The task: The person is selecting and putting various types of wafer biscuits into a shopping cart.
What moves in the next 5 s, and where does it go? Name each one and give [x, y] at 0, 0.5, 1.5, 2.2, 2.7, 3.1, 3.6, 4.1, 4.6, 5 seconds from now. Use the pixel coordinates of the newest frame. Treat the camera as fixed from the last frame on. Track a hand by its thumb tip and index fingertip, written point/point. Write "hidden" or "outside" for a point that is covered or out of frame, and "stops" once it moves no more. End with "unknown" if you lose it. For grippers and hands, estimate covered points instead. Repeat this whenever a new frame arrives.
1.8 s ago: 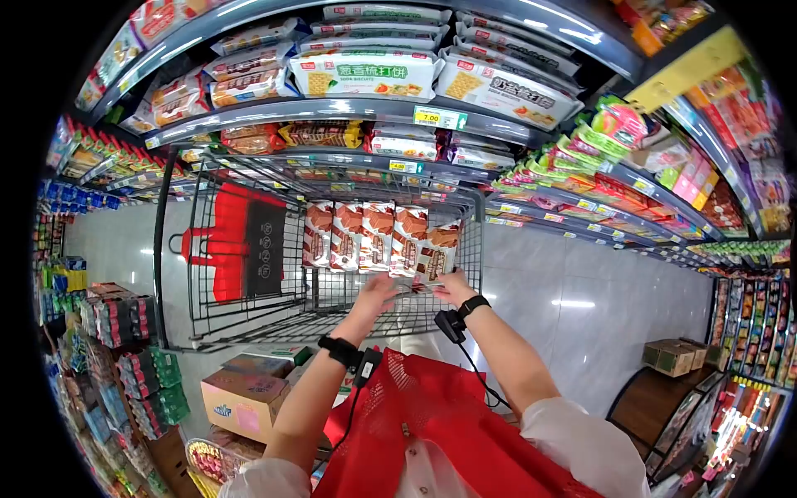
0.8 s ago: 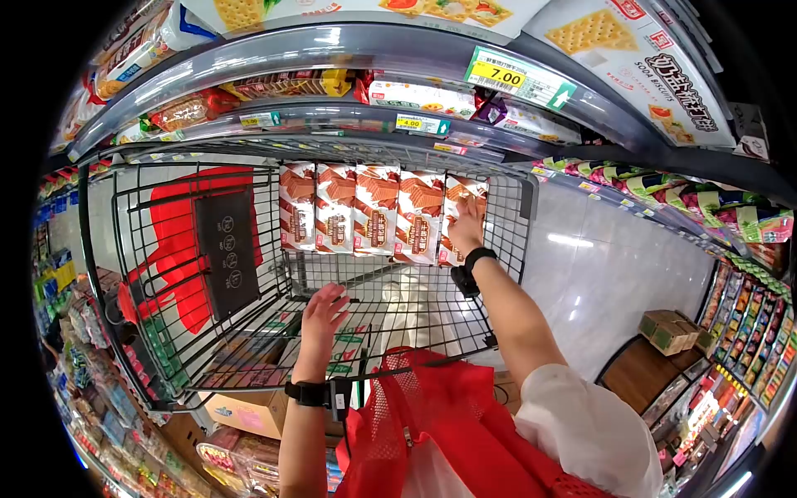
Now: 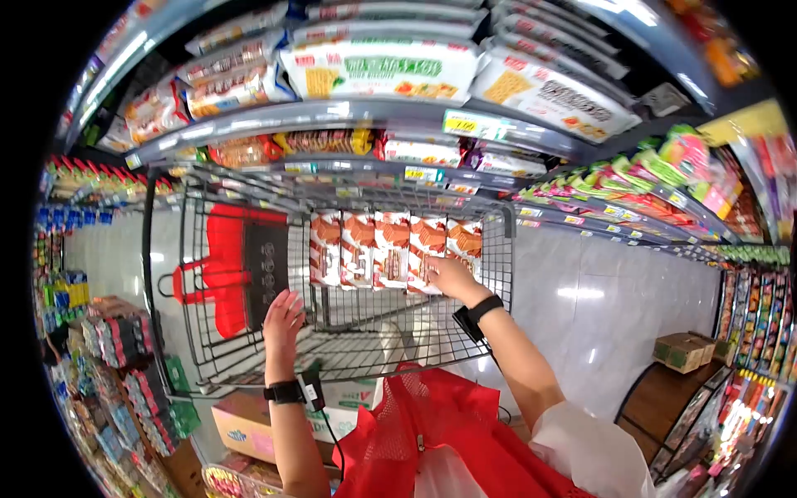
brown and white wafer pack: hidden hidden hidden hidden hidden hidden hidden hidden [460, 421] [414, 385]
left hand: [286, 294]/[293, 283] [198, 359]/[204, 342] unknown

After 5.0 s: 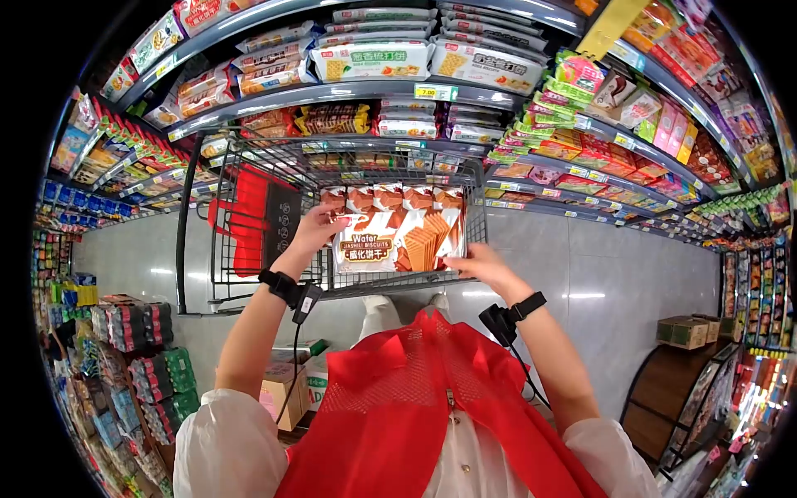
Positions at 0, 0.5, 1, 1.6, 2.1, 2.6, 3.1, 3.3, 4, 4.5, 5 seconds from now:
brown and white wafer pack: [398, 242] [352, 255] [356, 263] [352, 256] [355, 263] stops
left hand: [347, 217]/[339, 206] [325, 238]/[322, 237] [339, 269]/[337, 260] [341, 271]/[342, 270] [325, 222]/[328, 223] [436, 84]/[439, 77] outside outside outside unknown
right hand: [447, 258]/[450, 254] [378, 254]/[382, 252] [379, 264]/[383, 267] [369, 251]/[369, 249] [395, 229]/[397, 233] [532, 90]/[524, 81] outside outside outside outside outside

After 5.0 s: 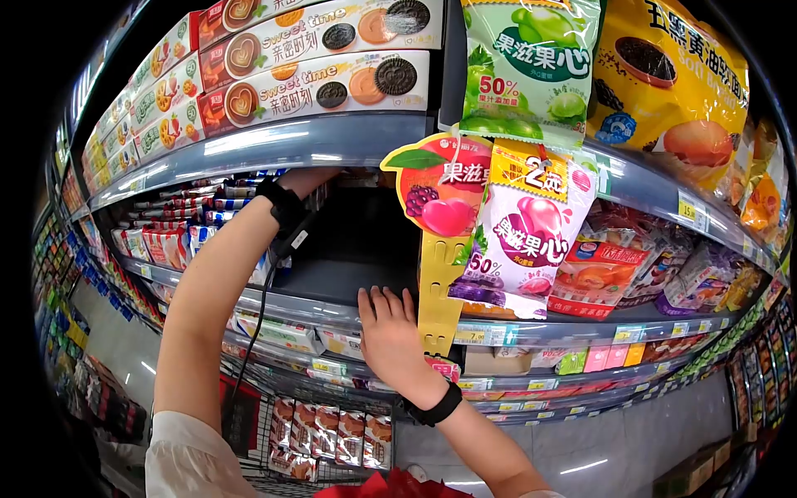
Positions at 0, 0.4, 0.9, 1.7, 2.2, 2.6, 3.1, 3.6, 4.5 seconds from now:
brown and white wafer pack: hidden [330, 200] [244, 385] [311, 483] [344, 479] [339, 477] [342, 480] [335, 473] [337, 473]
left hand: [352, 146]/[352, 129] [312, 222]/[292, 202] [186, 418]/[185, 395] [213, 461]/[212, 451] [284, 440]/[286, 439] [320, 470]/[316, 473] [320, 470]/[319, 471] [319, 469]/[322, 462] [323, 474]/[321, 477]
right hand: [373, 321]/[369, 290] [373, 327]/[369, 294] [291, 402]/[304, 349] [319, 478]/[336, 472] [357, 478]/[362, 476] [357, 481]/[358, 479] [367, 488]/[371, 491] [350, 470]/[353, 477] [353, 467]/[357, 476]

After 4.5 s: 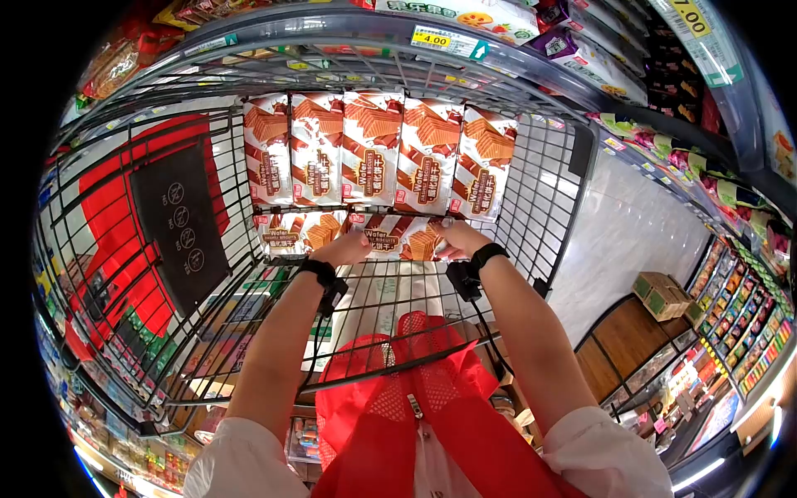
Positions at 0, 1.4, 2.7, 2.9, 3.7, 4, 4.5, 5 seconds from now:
brown and white wafer pack: hidden hidden hidden hidden hidden hidden outside [210, 464]

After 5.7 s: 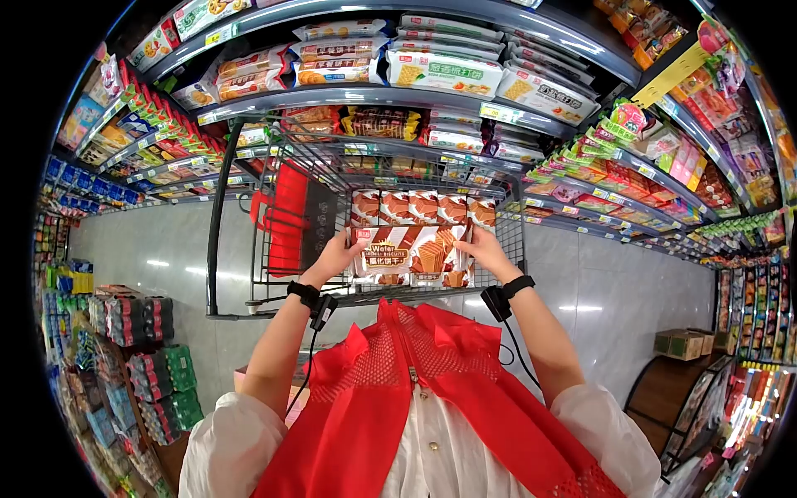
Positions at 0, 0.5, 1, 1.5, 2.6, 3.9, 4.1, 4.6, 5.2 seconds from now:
brown and white wafer pack: [410, 250] [457, 243] [464, 255] [460, 239] [387, 199] stops
left hand: [363, 244]/[358, 230] [414, 249]/[405, 237] [423, 238]/[415, 246] [393, 227]/[393, 226] [340, 228]/[343, 228] [383, 178]/[387, 176] [412, 106]/[414, 96] outside outside
right hand: [456, 240]/[458, 228] [499, 241]/[502, 230] [506, 246]/[506, 243] [488, 246]/[500, 239] [402, 207]/[408, 208] [495, 248]/[492, 243] [512, 271]/[512, 262] [567, 322]/[560, 320] [601, 265]/[604, 258]

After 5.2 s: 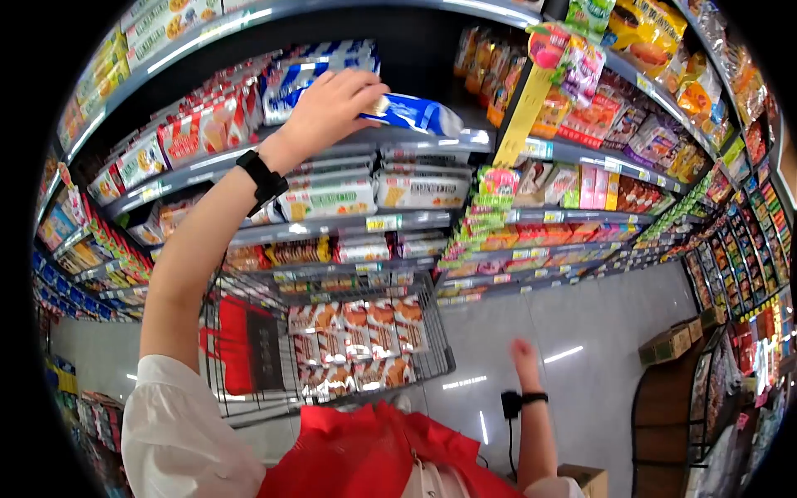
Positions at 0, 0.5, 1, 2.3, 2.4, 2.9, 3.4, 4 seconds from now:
blue and white wafer pack: [392, 112] [389, 327] [386, 321] [376, 307] [369, 309] stops
left hand: [373, 116]/[385, 85] [379, 310]/[383, 293] [327, 338]/[331, 329] [346, 325]/[347, 326] [341, 321]/[342, 322] [322, 312]/[322, 310] [287, 243]/[296, 229] [294, 106]/[303, 84]
right hand: [512, 345]/[515, 337] [424, 315]/[425, 311] [401, 317]/[408, 319] [389, 324]/[386, 324] [384, 325]/[382, 324] [359, 332]/[362, 328] [341, 316]/[339, 312] [354, 125]/[345, 114]

